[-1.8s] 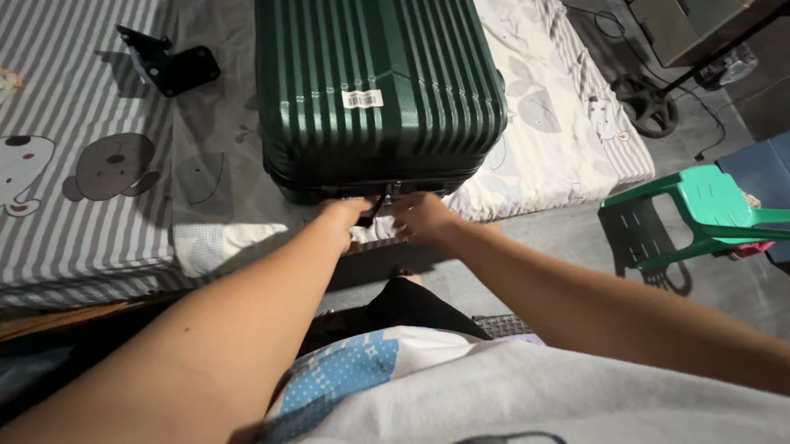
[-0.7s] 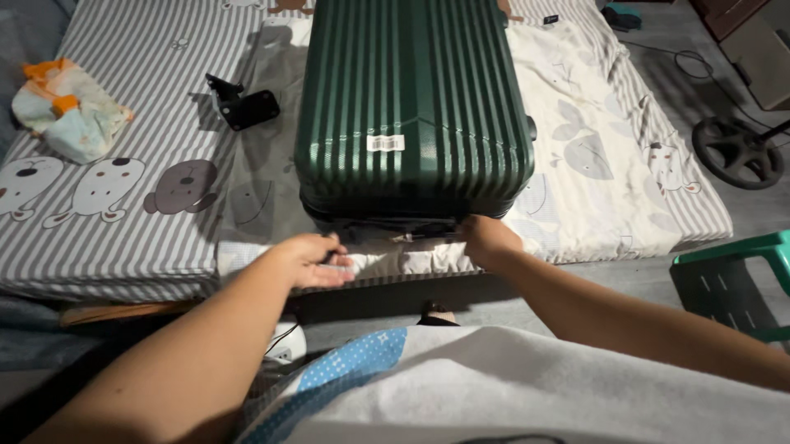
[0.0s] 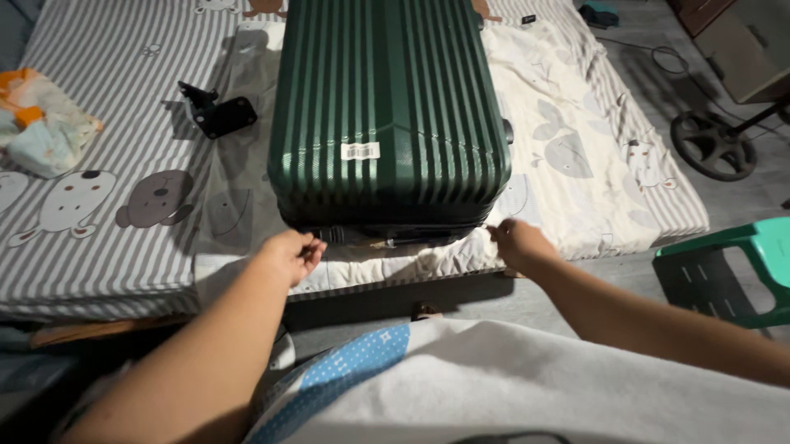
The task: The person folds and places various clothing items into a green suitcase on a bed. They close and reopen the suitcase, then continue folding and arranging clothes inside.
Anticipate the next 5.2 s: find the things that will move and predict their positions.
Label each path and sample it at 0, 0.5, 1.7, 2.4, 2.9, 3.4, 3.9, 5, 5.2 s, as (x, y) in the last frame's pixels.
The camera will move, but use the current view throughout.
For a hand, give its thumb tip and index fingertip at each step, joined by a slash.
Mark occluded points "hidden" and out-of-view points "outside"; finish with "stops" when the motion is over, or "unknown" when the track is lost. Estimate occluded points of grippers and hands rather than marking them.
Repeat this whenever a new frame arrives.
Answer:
green hard-shell suitcase: (388, 117) (392, 110) (393, 111) (390, 112) (393, 106) (413, 87) (404, 78) (394, 66) (389, 63)
left hand: (314, 236)/(316, 237) (317, 223)/(318, 223) (304, 219)/(309, 219) (393, 227)/(395, 232) (401, 214)/(403, 220) (313, 226)/(310, 227) (280, 229)/(284, 226) (276, 97)/(279, 98) (280, 75)/(284, 77)
right hand: (491, 234)/(496, 247) (403, 205)/(400, 213) (471, 223)/(470, 225) (448, 252)/(449, 253) (385, 251)/(395, 246) (389, 239)/(362, 219) (301, 194)/(270, 178) (287, 162)/(313, 153) (286, 144)/(308, 136)

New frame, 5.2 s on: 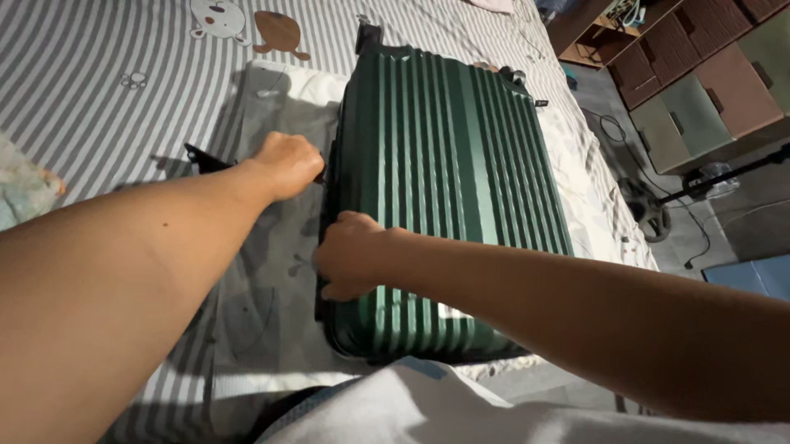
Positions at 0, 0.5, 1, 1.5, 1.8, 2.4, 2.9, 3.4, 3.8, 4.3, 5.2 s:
green hard-shell suitcase: (444, 200) (447, 212) (448, 212) (449, 218) (445, 236) (456, 243) (467, 250) (478, 259) (499, 264) (509, 266) (523, 279)
left hand: (301, 172)/(303, 173) (308, 165)/(310, 167) (287, 245)/(313, 239) (280, 332)/(290, 325) (278, 338)/(273, 334) (275, 379)/(270, 368) (341, 408)/(335, 397) (391, 405)/(382, 398) (500, 394)/(486, 385) (528, 382)/(514, 382) (562, 309)/(553, 285)
right hand: (328, 297)/(349, 280) (326, 261)/(348, 244) (324, 251)/(337, 245) (316, 303)/(326, 292) (369, 386)/(334, 328) (488, 391)/(476, 341) (483, 392)/(476, 342) (493, 392)/(496, 336) (575, 383)/(586, 334) (573, 365)/(566, 328) (609, 377)/(588, 330)

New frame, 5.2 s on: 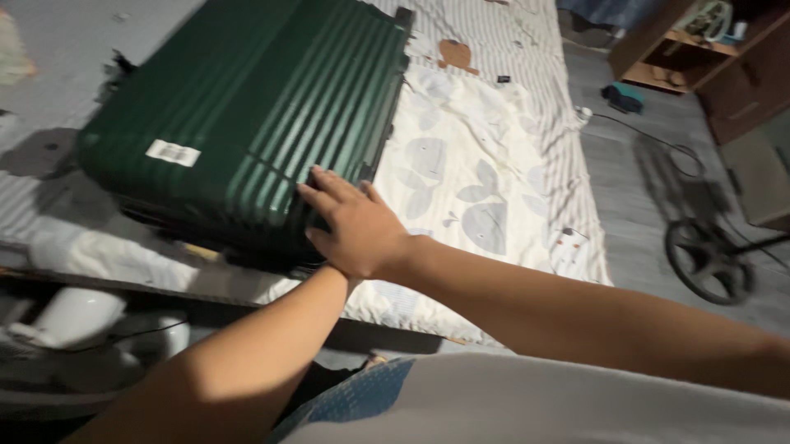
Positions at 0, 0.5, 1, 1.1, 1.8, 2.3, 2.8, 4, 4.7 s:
green hard-shell suitcase: (253, 123) (203, 109) (223, 105) (222, 101) (208, 96) (308, 122) (362, 134) (369, 162) (369, 162)
left hand: (391, 225)/(387, 199) (216, 162)/(203, 136) (166, 80)/(169, 112) (165, 77)/(180, 115) (141, 35)/(191, 78) outside/(325, 9) (578, 135)/(576, 133) (270, 185)/(241, 162) (390, 182)/(388, 178)
right hand: (312, 233)/(306, 185) (205, 166)/(210, 138) (173, 167)/(184, 123) (171, 163)/(184, 120) (187, 139)/(213, 102) (375, 11)/(397, 32) (580, 125)/(584, 135) (369, 232)/(367, 218) (496, 206)/(503, 201)

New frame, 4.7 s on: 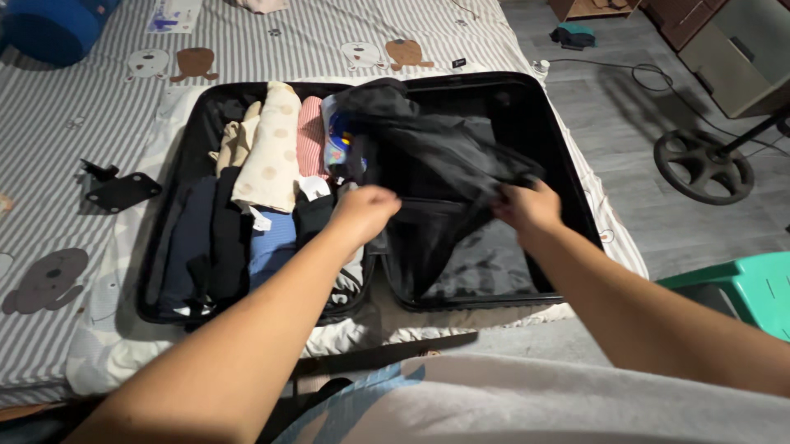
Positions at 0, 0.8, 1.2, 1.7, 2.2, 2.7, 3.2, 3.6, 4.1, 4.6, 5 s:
blue ribbed garment: (272, 244) (272, 244) (272, 244) (272, 244) (272, 244) (307, 251) (259, 272) (242, 242) (270, 212) (232, 200) (213, 208)
left hand: (397, 204)/(393, 201) (370, 282)/(360, 259) (340, 338)/(323, 297) (263, 342)/(258, 308) (268, 299)/(265, 295) (319, 244)/(294, 240) (276, 239)/(289, 239) (264, 237)/(245, 209) (224, 161)/(272, 177) (180, 119)/(227, 130) (105, 137)/(163, 138)
right hand: (504, 189)/(508, 182) (404, 274)/(393, 243) (429, 347)/(401, 329) (433, 312)/(412, 302) (390, 322)/(410, 308) (347, 286)/(354, 275) (291, 226)/(303, 241) (270, 191)/(285, 224) (301, 157)/(286, 166) (350, 163)/(307, 192) (357, 182)/(332, 189)

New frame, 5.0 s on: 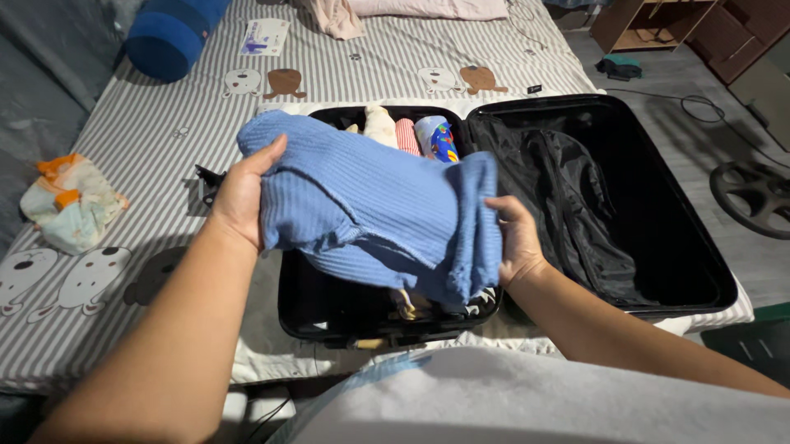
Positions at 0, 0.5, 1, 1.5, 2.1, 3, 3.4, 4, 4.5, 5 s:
blue ribbed garment: (370, 207) (378, 242) (390, 259) (448, 249) (376, 214) (204, 290) (216, 290) stops
black garment: (426, 254) (426, 254) (426, 254) (426, 254) (426, 254) (426, 254) (426, 254) (428, 258) (426, 265) (412, 239)
left hand: (284, 138)/(320, 142) (292, 197)/(316, 206) (313, 237)/(320, 240) (494, 233)/(449, 214) (337, 187)/(359, 191) (179, 302)/(177, 311) (308, 260)/(304, 248) (341, 283)/(330, 267) (339, 282)/(335, 288) (384, 212)/(389, 227)
right hand: (487, 191)/(454, 197) (484, 230)/(470, 231) (484, 252)/(463, 254) (485, 227)/(458, 234) (437, 186)/(409, 204) (284, 280)/(291, 274) (353, 270)/(353, 268) (424, 268)/(446, 243) (406, 250)/(428, 242) (421, 208)/(396, 224)

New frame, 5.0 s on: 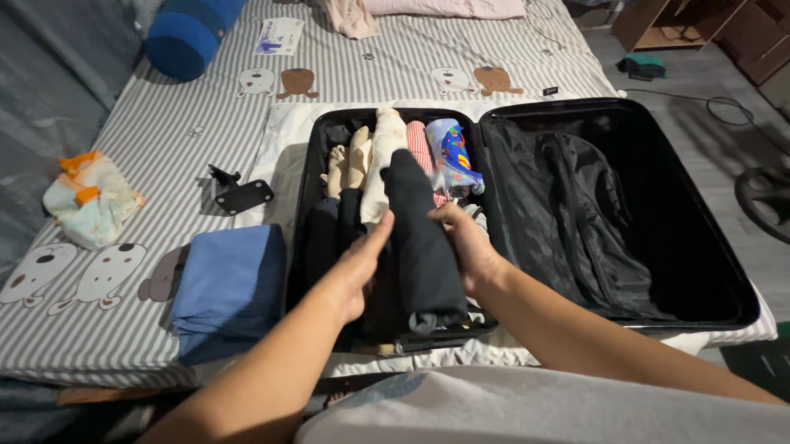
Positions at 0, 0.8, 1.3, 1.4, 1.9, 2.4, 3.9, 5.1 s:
black garment: (420, 247) (371, 212) (385, 238) (383, 262) (413, 269) (432, 238) (162, 246) (200, 278)
left hand: (392, 218)/(397, 231) (292, 170)/(309, 163) (282, 203)/(273, 198) (295, 231)/(286, 216) (382, 222)/(364, 179) (403, 211)/(405, 151) (106, 239)/(109, 216) (220, 319)/(231, 297)
right hand: (430, 213)/(405, 229) (482, 174)/(431, 195) (503, 207)/(470, 222) (473, 233)/(468, 238) (470, 240)/(452, 240) (444, 223)/(427, 202) (207, 217)/(199, 198) (280, 297)/(269, 282)

